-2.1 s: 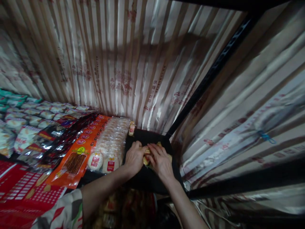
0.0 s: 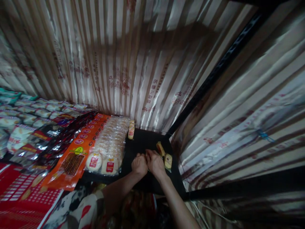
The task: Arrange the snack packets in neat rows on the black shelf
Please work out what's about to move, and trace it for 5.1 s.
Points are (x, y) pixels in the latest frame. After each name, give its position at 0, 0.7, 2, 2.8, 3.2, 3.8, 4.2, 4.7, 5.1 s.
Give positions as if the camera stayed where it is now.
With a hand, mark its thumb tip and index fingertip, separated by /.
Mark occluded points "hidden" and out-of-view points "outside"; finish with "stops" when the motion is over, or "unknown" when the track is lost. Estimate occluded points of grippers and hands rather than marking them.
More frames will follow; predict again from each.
small yellow snack packet with red label: (143, 145) (136, 137) (131, 136) (131, 136) hidden hidden hidden hidden hidden
small yellow snack packet with red label: (157, 161) (157, 161) (155, 166) (135, 147) (131, 138) (130, 138) (129, 137) (129, 141) (129, 141)
small yellow snack packet with red label: (161, 149) (161, 149) (161, 149) (161, 149) (161, 149) (161, 149) (161, 149) (155, 150) (150, 150)
left hand: (146, 159)/(146, 160) (137, 150)/(135, 141) (138, 149)/(136, 145) (136, 157)/(134, 150) (133, 150)/(132, 143) (132, 149)/(132, 144) (133, 149)/(132, 144) (135, 153)/(133, 145) (141, 164)/(140, 155)
right hand: (148, 154)/(146, 150) (137, 142)/(136, 141) (162, 165)/(153, 154) (135, 151)/(135, 148) (132, 143)/(133, 140) (135, 133)/(133, 130) (134, 130)/(134, 127) (153, 143)/(156, 137) (151, 150)/(152, 145)

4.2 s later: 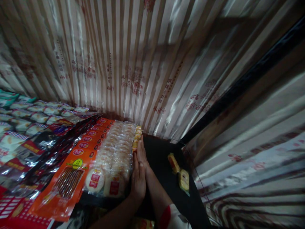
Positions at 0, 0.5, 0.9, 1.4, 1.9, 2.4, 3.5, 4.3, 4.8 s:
small yellow snack packet with red label: (173, 163) (167, 164) (161, 165) (142, 164) (135, 154) (135, 155) (134, 160) (134, 160) hidden
small yellow snack packet with red label: (184, 181) (184, 181) (184, 181) (184, 181) (184, 181) (184, 181) (156, 199) (140, 168) (135, 162)
left hand: (141, 165)/(139, 156) (144, 171)/(141, 158) (152, 186)/(150, 172) (147, 185)/(144, 170) (141, 174)/(140, 163) (139, 172)/(138, 161) (147, 204)/(146, 183) (143, 197)/(140, 180) (139, 182)/(135, 169)
right hand: (141, 140)/(141, 135) (165, 156)/(168, 149) (162, 165)/(163, 158) (143, 165)/(143, 159) (136, 159)/(137, 154) (138, 160)/(139, 152) (163, 195)/(158, 187) (142, 175)/(142, 170) (136, 166)/(137, 161)

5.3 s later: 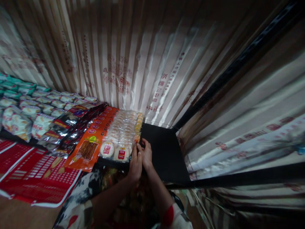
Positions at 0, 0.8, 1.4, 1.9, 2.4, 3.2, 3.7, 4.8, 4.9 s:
small yellow snack packet with red label: hidden (136, 189) (138, 187) (143, 158) (138, 143) stops
right hand: (139, 144)/(141, 140) (137, 188)/(136, 181) (140, 192)/(139, 189) (145, 163)/(147, 159) (140, 145)/(140, 142) (142, 154)/(142, 150) (128, 191)/(126, 187) (140, 176)/(142, 166) (140, 172)/(140, 163)

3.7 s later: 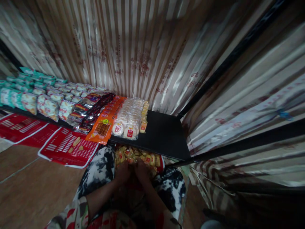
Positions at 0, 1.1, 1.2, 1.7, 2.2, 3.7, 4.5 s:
small yellow snack packet with red label: hidden (145, 142) (146, 139) (144, 131) stops
left hand: (127, 169)/(130, 163) (143, 145)/(143, 144) (144, 142)/(143, 140) (142, 141)/(144, 135) (142, 142)/(143, 134) (131, 153)/(133, 150) (126, 160)/(129, 152)
right hand: (136, 163)/(135, 161) (147, 149)/(148, 143) (147, 146)/(147, 140) (146, 136)/(147, 132) (145, 133)/(147, 128) (139, 157)/(137, 153) (145, 163)/(148, 156)

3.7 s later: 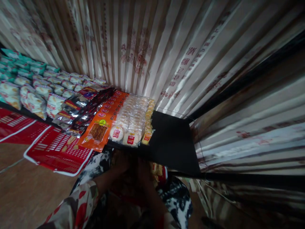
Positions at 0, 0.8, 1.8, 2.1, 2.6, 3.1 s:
small yellow snack packet with red label: hidden (148, 182) (146, 199) (145, 192) (155, 187) (173, 162)
left hand: (130, 159)/(133, 156) (125, 169)/(128, 159) (144, 190)/(143, 174) (141, 182)/(137, 174) (150, 181)/(144, 182) (160, 163)/(158, 161)
right hand: (139, 163)/(136, 159) (147, 177)/(150, 167) (154, 186)/(151, 181) (157, 187)/(152, 174) (158, 181)/(156, 172) (170, 163)/(168, 156)

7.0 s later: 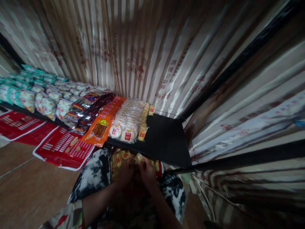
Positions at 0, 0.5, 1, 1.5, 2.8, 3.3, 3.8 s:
small yellow snack packet with red label: (139, 159) (146, 158) (147, 152) (155, 146) (151, 114) stops
left hand: (131, 166)/(134, 158) (144, 167)/(145, 157) (147, 155)/(147, 153) (157, 143)/(158, 144) unknown
right hand: (140, 161)/(140, 157) (150, 157)/(150, 156) (157, 155)/(159, 149) (160, 149)/(157, 141) (153, 116)/(154, 112) unknown

